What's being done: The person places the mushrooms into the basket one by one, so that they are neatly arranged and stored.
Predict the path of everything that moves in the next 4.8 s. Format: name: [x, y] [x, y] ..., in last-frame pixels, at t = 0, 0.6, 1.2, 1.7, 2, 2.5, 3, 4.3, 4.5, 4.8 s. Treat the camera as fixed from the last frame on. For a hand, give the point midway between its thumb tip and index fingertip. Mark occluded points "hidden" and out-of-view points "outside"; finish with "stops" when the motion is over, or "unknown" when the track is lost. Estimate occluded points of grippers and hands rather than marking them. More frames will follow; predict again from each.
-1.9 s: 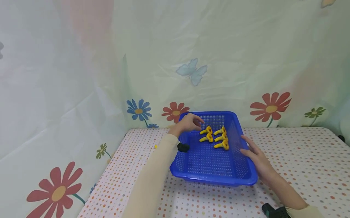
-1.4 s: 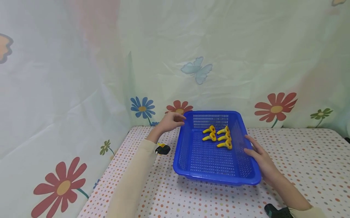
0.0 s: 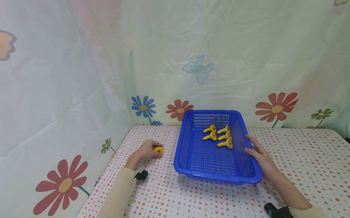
yellow toy mushroom: [159, 150] [160, 151] [162, 146] [166, 141] [170, 134] [188, 128] [205, 129] [211, 140] stops
left hand: [171, 151] [169, 150] [170, 146] [174, 141] [179, 134] [197, 128] [214, 129] [220, 140] stops

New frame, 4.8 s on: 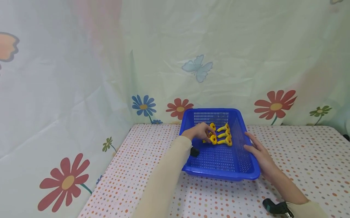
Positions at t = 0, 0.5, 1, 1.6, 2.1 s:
left hand: [221, 139] [220, 140] [220, 140] [220, 140] [216, 133]

